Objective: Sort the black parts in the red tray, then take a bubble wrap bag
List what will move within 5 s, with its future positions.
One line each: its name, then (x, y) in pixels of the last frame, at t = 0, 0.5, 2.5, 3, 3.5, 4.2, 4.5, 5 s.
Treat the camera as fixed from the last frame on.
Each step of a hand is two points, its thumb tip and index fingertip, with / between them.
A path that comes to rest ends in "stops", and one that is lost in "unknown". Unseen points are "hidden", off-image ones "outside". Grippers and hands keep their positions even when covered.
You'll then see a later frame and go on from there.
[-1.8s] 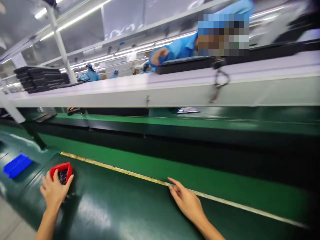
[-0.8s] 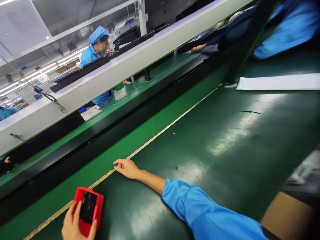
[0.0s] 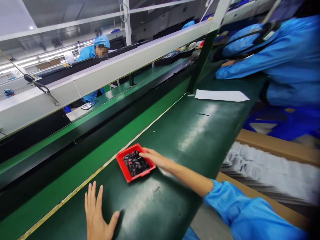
red plastic parts tray: (135, 163) (161, 145) (121, 171) (122, 170) (102, 189) (107, 188) (109, 187) (105, 188)
left hand: (113, 207)/(102, 186) (106, 206)/(100, 190) unknown
right hand: (139, 154)/(136, 152) (167, 139)/(165, 139) (212, 129)/(211, 132) (130, 162)/(129, 151) (105, 175)/(104, 169) (108, 172)/(105, 169) (110, 173)/(106, 170) (109, 185)/(101, 181)

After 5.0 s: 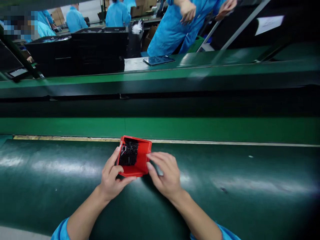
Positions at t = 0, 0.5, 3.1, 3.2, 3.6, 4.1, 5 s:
red plastic parts tray: (134, 156) (134, 160) (126, 153) (125, 152) (125, 152) (126, 151) (116, 149)
left hand: (134, 176)/(124, 173) (137, 183)/(127, 180) unknown
right hand: (150, 162)/(146, 154) (140, 175)/(132, 161) (138, 183)/(148, 140) (139, 185)/(148, 141) (140, 181)/(149, 141) (140, 181)/(156, 142) (131, 182)/(150, 145)

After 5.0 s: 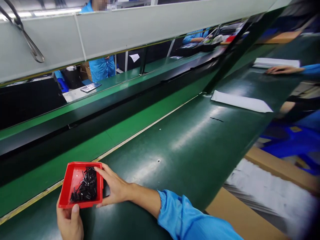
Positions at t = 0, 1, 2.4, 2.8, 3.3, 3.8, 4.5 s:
red plastic parts tray: (82, 185) (95, 188) (98, 189) (98, 190) (98, 190) (96, 187) (96, 187)
left hand: (75, 200)/(66, 195) (96, 214)/(76, 197) (94, 213)/(79, 194) (94, 213)/(79, 194) (93, 210)/(79, 194) (90, 203)/(77, 191) (90, 201)/(76, 189)
right hand: (98, 215)/(95, 167) (97, 192)/(94, 184) (98, 196)/(99, 199) (98, 193)/(97, 195) (100, 192)/(94, 191) (98, 190)/(97, 191) (95, 196)/(99, 193)

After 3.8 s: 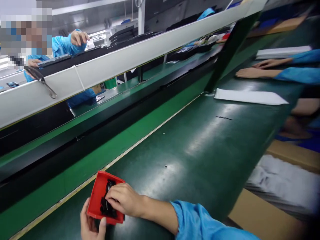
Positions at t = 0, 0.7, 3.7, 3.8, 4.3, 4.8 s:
right hand: (107, 199)/(106, 200) (104, 205)/(108, 202) (108, 202)/(104, 207) (108, 201)/(104, 206) (107, 202)/(105, 203) (109, 195)/(107, 197)

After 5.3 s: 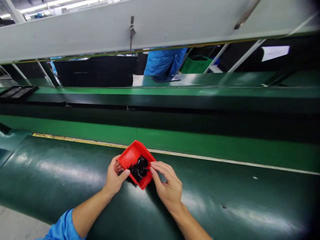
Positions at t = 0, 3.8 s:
red plastic parts tray: (138, 164) (146, 145)
left hand: (129, 170)/(123, 157) (120, 155)/(120, 149)
right hand: (152, 169)/(151, 165) (148, 166)/(182, 144)

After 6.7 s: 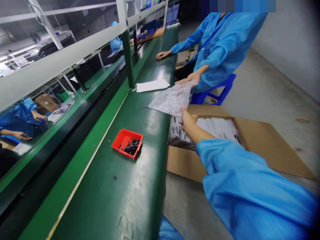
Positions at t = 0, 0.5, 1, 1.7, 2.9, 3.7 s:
clear bubble wrap bag: (171, 100) (177, 119) (192, 172) outside outside outside

